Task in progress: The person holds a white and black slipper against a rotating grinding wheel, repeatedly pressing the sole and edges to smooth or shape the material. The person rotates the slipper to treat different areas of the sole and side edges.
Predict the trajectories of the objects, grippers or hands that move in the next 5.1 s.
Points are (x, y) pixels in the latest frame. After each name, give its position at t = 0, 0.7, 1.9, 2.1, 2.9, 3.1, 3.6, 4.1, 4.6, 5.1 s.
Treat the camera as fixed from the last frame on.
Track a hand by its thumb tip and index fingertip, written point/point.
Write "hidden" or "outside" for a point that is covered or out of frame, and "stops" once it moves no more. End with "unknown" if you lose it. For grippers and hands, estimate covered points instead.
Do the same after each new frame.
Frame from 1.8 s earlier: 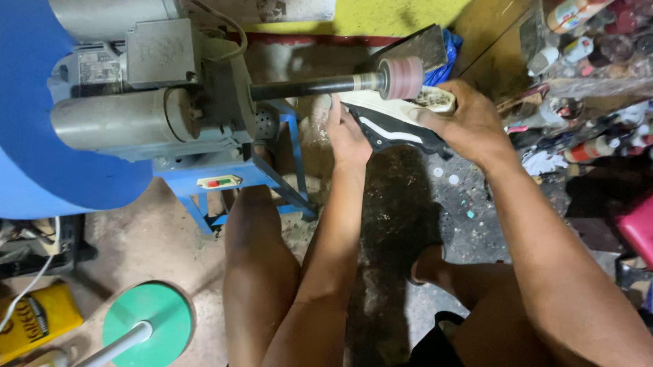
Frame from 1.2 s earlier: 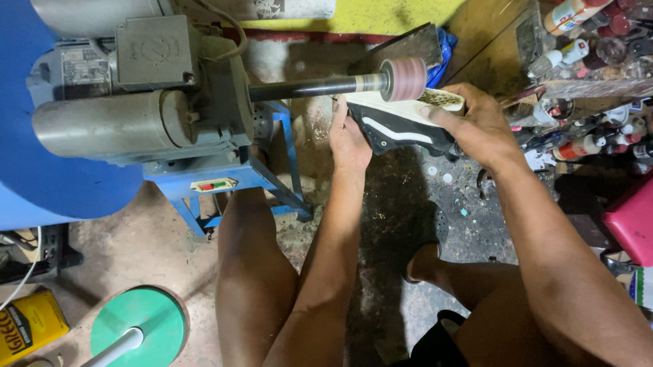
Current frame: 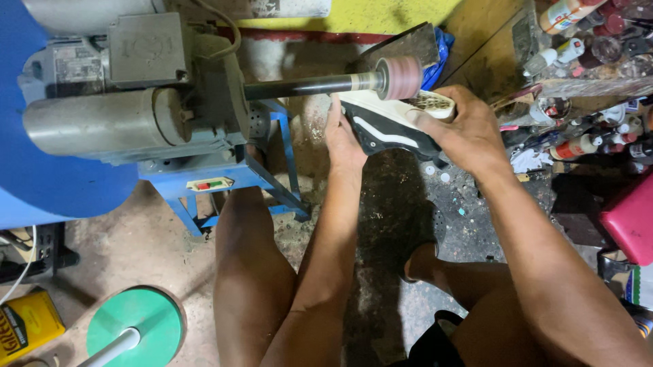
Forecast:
black sneaker with white sole and stripe: (394, 119) (420, 125) (389, 115) (394, 117) (411, 118) (407, 125) (408, 122) (423, 128) (437, 129) (428, 128)
left hand: (332, 95)/(349, 85) (355, 100)/(370, 91) (329, 108)/(319, 90) (336, 109)/(326, 90) (351, 112)/(347, 91) (345, 102)/(359, 89) (346, 90)/(365, 79) (358, 97)/(378, 84) (371, 103)/(385, 91) (367, 99)/(383, 85)
right hand: (413, 117)/(432, 98) (444, 125)/(465, 104) (429, 111)/(435, 93) (434, 110)/(441, 92) (450, 116)/(459, 98) (431, 134)/(449, 106) (416, 134)/(447, 110) (440, 143)/(467, 112) (460, 149)/(487, 116) (449, 150)/(477, 122)

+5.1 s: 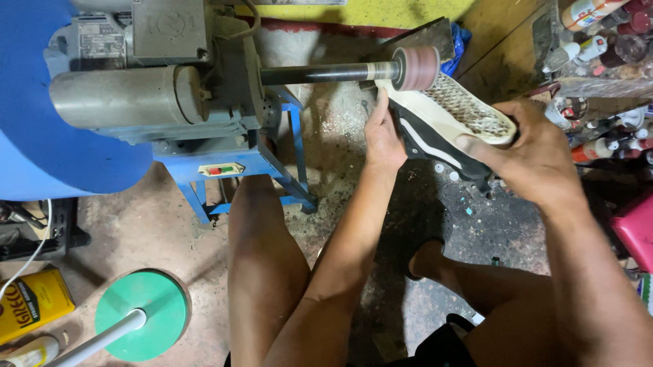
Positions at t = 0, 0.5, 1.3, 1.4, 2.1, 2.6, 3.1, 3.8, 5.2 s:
black sneaker with white sole and stripe: (441, 121) (466, 133) (395, 109) (384, 108) (367, 104) (373, 104) (370, 105) (377, 104) (392, 109)
left hand: (380, 89)/(397, 78) (400, 105)/(398, 80) (342, 88)/(350, 75) (336, 91)/(342, 73) (324, 90)/(328, 74) (327, 90)/(332, 75) (324, 92)/(334, 78) (329, 91)/(339, 76) (342, 92)/(368, 81)
right hand: (463, 143)/(492, 117) (499, 167)/(518, 132) (427, 111)/(433, 100) (413, 108)/(416, 92) (403, 100)/(404, 83) (410, 101)/(413, 87) (401, 105)/(406, 87) (412, 101)/(412, 86) (424, 108)/(430, 93)

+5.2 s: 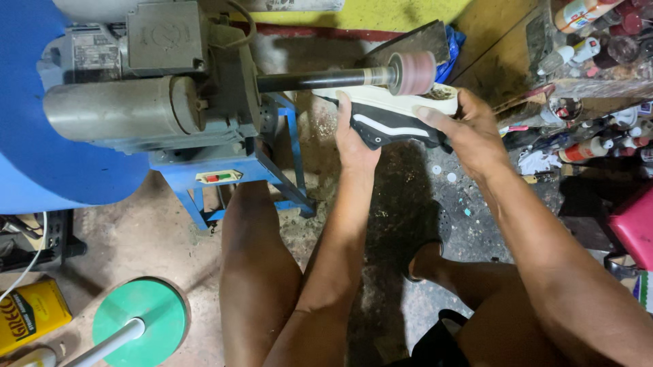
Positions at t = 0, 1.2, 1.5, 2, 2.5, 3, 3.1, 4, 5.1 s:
black sneaker with white sole and stripe: (390, 113) (397, 115) (396, 115) (401, 114) (420, 118) (410, 121) (397, 118) (393, 112) (406, 115)
left hand: (339, 97)/(365, 86) (346, 89)/(370, 79) (352, 87)/(373, 78) (356, 84)/(378, 75) (366, 90)/(390, 83) (355, 99)/(379, 89) (343, 99)/(368, 87) (340, 98)/(361, 82) (350, 97)/(373, 85)
right hand: (422, 113)/(428, 97) (412, 123)/(430, 104) (404, 121)/(434, 104) (407, 122)/(438, 106) (433, 131)/(457, 111) (435, 135)/(448, 108) (428, 120)/(433, 97) (429, 107)/(431, 92) (434, 111)/(439, 96)

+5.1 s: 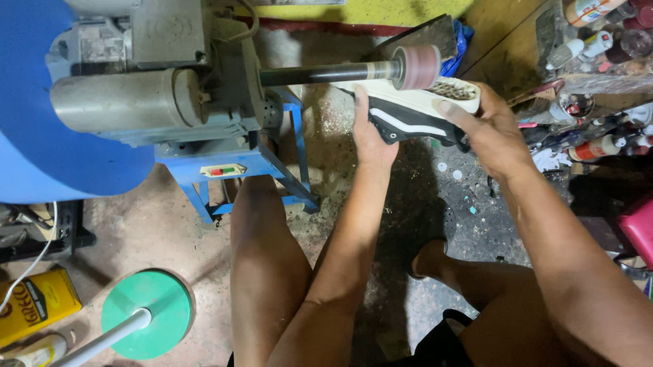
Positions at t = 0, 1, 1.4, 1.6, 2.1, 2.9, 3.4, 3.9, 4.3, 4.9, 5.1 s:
black sneaker with white sole and stripe: (412, 110) (438, 119) (430, 118) (441, 119) (455, 126) (462, 127) (470, 149) (432, 159) (391, 169) (372, 133) (363, 129)
left hand: (355, 92)/(379, 81) (378, 97)/(406, 86) (363, 92)/(397, 83) (373, 94)/(403, 82) (387, 104)/(419, 94) (390, 108)/(421, 98) (395, 124)/(411, 108) (348, 149)/(357, 148) (355, 173)/(358, 151) (360, 142)/(373, 131) (357, 138)/(368, 128)
right hand: (441, 105)/(446, 91) (466, 131)/(479, 103) (449, 134)/(467, 106) (460, 140)/(475, 111) (481, 156)/(497, 121) (489, 161)/(505, 125) (520, 179)/(517, 147) (503, 174)/(488, 135) (441, 171)/(432, 143) (399, 129)/(403, 108) (397, 125)/(402, 109)

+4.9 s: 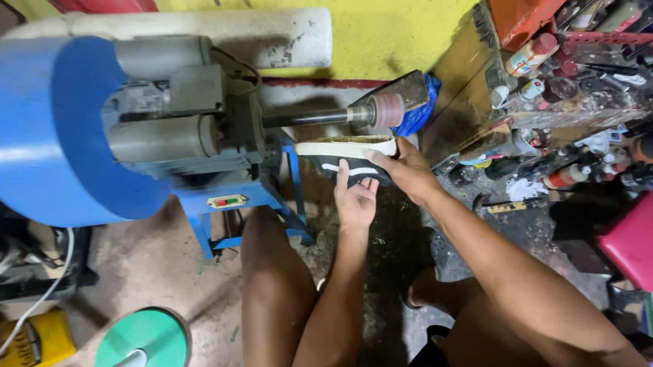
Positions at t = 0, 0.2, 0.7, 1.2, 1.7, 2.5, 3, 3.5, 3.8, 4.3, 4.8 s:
black sneaker with white sole and stripe: (349, 159) (342, 156) (341, 148) (345, 144) stops
left hand: (340, 168)/(351, 158) (338, 164)/(347, 156) (345, 157)/(348, 148) (349, 154)/(350, 145) stops
right hand: (368, 152)/(371, 137) (366, 150)/(371, 138) (363, 140)/(369, 133) (365, 137)/(371, 128) (368, 139)/(373, 128) (366, 140)/(373, 132) (365, 138)/(371, 129) (366, 141)/(375, 126) (365, 139)/(376, 129) (366, 139)/(374, 126) (364, 144)/(378, 132)

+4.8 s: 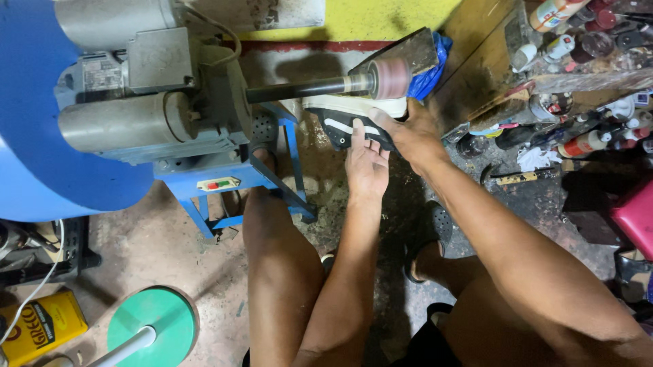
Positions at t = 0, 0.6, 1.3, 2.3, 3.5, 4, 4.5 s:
black sneaker with white sole and stripe: (355, 115) (358, 116) (362, 116) (368, 114) (353, 114) (359, 114) (369, 118)
left hand: (354, 124)/(363, 119) (358, 123)/(363, 117) (364, 123)/(369, 120) (369, 121)/(377, 114) (352, 120)/(361, 116) (359, 120)/(365, 119) (372, 125)/(377, 122)
right hand: (372, 113)/(389, 99) (377, 110)/(387, 97) (383, 110)/(392, 86) (393, 109)/(399, 98) (374, 106)/(384, 85) (381, 108)/(389, 89) (395, 112)/(397, 103)

